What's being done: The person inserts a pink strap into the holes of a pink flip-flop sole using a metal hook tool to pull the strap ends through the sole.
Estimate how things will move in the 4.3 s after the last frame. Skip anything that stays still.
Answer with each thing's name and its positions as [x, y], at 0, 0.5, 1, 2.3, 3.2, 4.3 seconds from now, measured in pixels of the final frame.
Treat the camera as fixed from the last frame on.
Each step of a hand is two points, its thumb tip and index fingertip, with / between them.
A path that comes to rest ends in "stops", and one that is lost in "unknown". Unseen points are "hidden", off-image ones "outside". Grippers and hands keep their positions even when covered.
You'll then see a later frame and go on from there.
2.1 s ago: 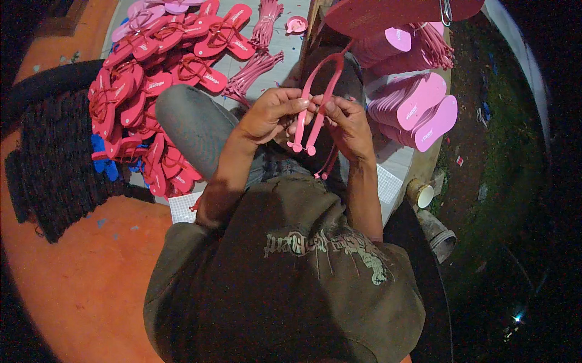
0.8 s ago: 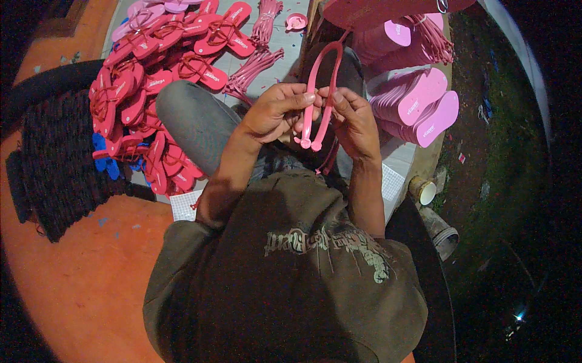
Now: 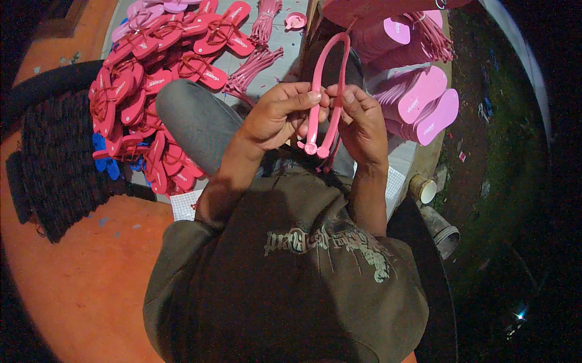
pink flip-flop sole: [391, 8] [391, 8] [391, 8] [391, 8] outside [368, 121]
pink flip-flop strap: [332, 152] [332, 147] [353, 131] [430, 6] hidden [354, 163]
pink flip-flop strap: [327, 89] [320, 79] [277, 102] hidden hidden hidden
left hand: [312, 92]/[326, 101] [323, 111]/[327, 107] [288, 132]/[284, 129] [293, 129]/[291, 112] unknown
right hand: [347, 93]/[329, 91] [325, 101]/[325, 91] [362, 96]/[361, 96] [434, 6]/[434, 12] outside [369, 125]/[377, 101]

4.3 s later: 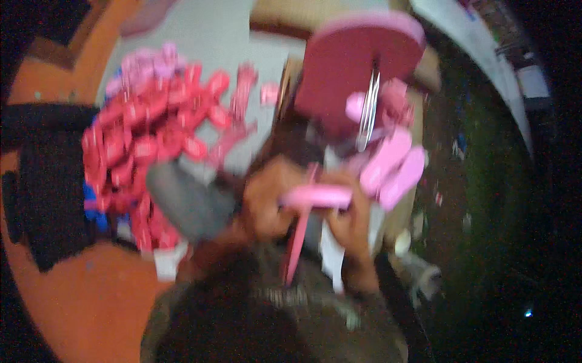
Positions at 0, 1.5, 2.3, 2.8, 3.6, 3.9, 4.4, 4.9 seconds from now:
pink flip-flop sole: [316, 196] [341, 134] [364, 23] [347, 37] [347, 37] [355, 36] [371, 36] [356, 43]
pink flip-flop strap: [298, 236] hidden [320, 115] [298, 131] [278, 76] [331, 111] [371, 101] [369, 97]
left hand: [315, 211]/[304, 187] [335, 132]/[350, 111] [354, 16]/outside [300, 127]/[296, 119] [279, 12]/[284, 14] outside [432, 39]/[399, 5] [414, 14]/outside
right hand: [315, 201]/[324, 179] [379, 148]/[376, 119] [382, 37]/[377, 59] [295, 140]/[294, 137] [371, 105]/[367, 95] [371, 86]/[357, 90] [373, 107]/[348, 97] [370, 93]/[346, 99]

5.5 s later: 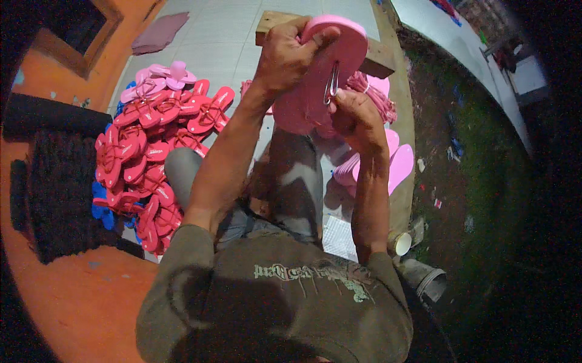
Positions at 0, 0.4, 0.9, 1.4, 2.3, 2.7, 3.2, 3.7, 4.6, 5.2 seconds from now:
pink flip-flop sole: [318, 74] [323, 86] [328, 159] [341, 153] [346, 81] [342, 81] [349, 77] [350, 78] [345, 217] [296, 173]
pink flip-flop strap: [335, 95] [336, 111] [337, 130] [376, 108] [298, 99] [289, 102] [325, 98] [324, 102] [300, 148] [286, 175]
left hand: [339, 38]/[327, 34] [323, 37]/[323, 40] [321, 160]/[313, 135] [320, 130]/[323, 107] [286, 95]/[293, 86] [257, 76]/[271, 69] [323, 101]/[320, 103] [324, 93]/[322, 110] [304, 149]/[291, 121] [285, 167]/[276, 168]
right hand: [340, 94]/[331, 113] [345, 54]/[346, 53] [320, 164]/[329, 143] [339, 141]/[348, 125] [354, 72]/[362, 60] [353, 70]/[359, 59] [348, 70]/[357, 58] [350, 68]/[350, 57] [353, 139]/[360, 123] [308, 150]/[311, 147]

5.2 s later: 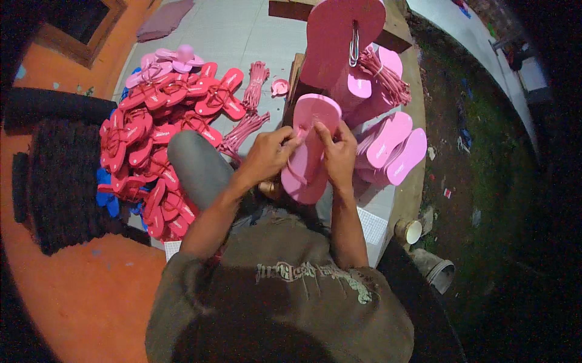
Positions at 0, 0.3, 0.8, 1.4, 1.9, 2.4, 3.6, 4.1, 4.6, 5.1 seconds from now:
pink flip-flop sole: [309, 150] [299, 162] [307, 164] [285, 132] [277, 132] [278, 137] [284, 153] [272, 144] [223, 130] [278, 165]
pink flip-flop strap: [300, 150] [291, 148] [305, 164] [286, 140] [264, 138] [264, 142] [268, 160] [259, 153] [228, 132] [275, 166]
left hand: [299, 141]/[290, 142] [299, 170]/[290, 163] [295, 188]/[286, 182] [232, 144]/[239, 140] [222, 134]/[230, 136] [226, 140]/[230, 142] [233, 158]/[239, 159] [221, 158]/[226, 152] [202, 139]/[194, 132] [271, 151]/[266, 145]
right hand: [323, 123]/[325, 122] [302, 141]/[303, 139] [319, 145]/[316, 145] [326, 114]/[316, 105] [314, 125]/[295, 113] [314, 131]/[305, 119] [315, 144]/[312, 134] [295, 138]/[295, 132] [274, 159]/[284, 158] [307, 146]/[297, 146]

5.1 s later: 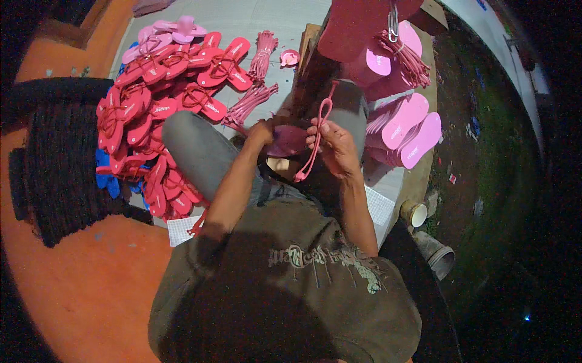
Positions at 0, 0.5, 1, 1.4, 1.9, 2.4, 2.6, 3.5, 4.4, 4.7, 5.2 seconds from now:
pink flip-flop sole: [362, 23] [362, 23] [365, 10] [368, 29] [366, 124] [343, 94] [349, 77] [364, 101] [363, 13] stops
pink flip-flop strap: [318, 134] [310, 103] [388, 45] [364, 17] [371, 173] [338, 121] [341, 112] hidden [304, 89] [322, 63] [325, 79]
left hand: [281, 125]/[275, 119] [326, 72]/[326, 70] [378, 50]/[377, 43] [379, 4]/outside [384, 84]/[363, 62] [356, 125]/[351, 117] [350, 129]/[339, 119] [371, 87]/[383, 65] [341, 20]/[298, 3] [316, 53]/[312, 53] [318, 81]/[317, 77]
right hand: [325, 125]/[313, 123] [332, 104]/[329, 102] outside [399, 7]/[401, 3] [394, 72]/[387, 61] [362, 105]/[379, 83] [381, 95]/[398, 78] [399, 90]/[395, 68] [361, 50]/[367, 53] [310, 76]/[316, 70] [328, 96]/[332, 91]

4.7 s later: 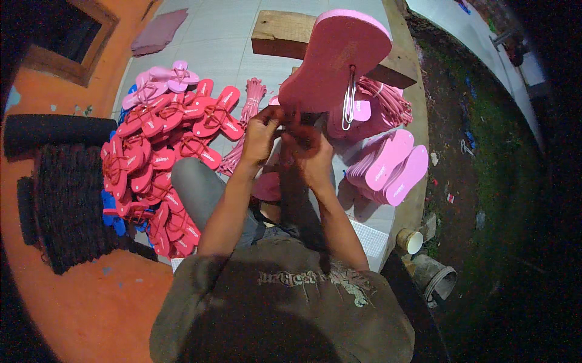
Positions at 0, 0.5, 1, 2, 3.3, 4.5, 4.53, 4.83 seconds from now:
pink flip-flop sole: [335, 62] [335, 62] [335, 62] [329, 72] [334, 77] [351, 174] [351, 174] [353, 178]
pink flip-flop strap: [293, 132] [299, 143] [303, 137] [314, 151] [360, 144] [294, 153] [294, 153] [297, 156]
left hand: [291, 115]/[289, 113] [296, 140]/[296, 134] [230, 100]/[238, 106] [380, 21]/[366, 20] [338, 41]/[343, 49] [328, 147]/[333, 131] [329, 147]/[334, 130] [334, 148]/[336, 133]
right hand: [287, 138]/[293, 130] [307, 153]/[310, 146] [377, 166]/[376, 157] [364, 128]/[344, 125] [382, 67]/[367, 64] [358, 158]/[362, 143] [358, 157]/[363, 143] [367, 159]/[367, 147]

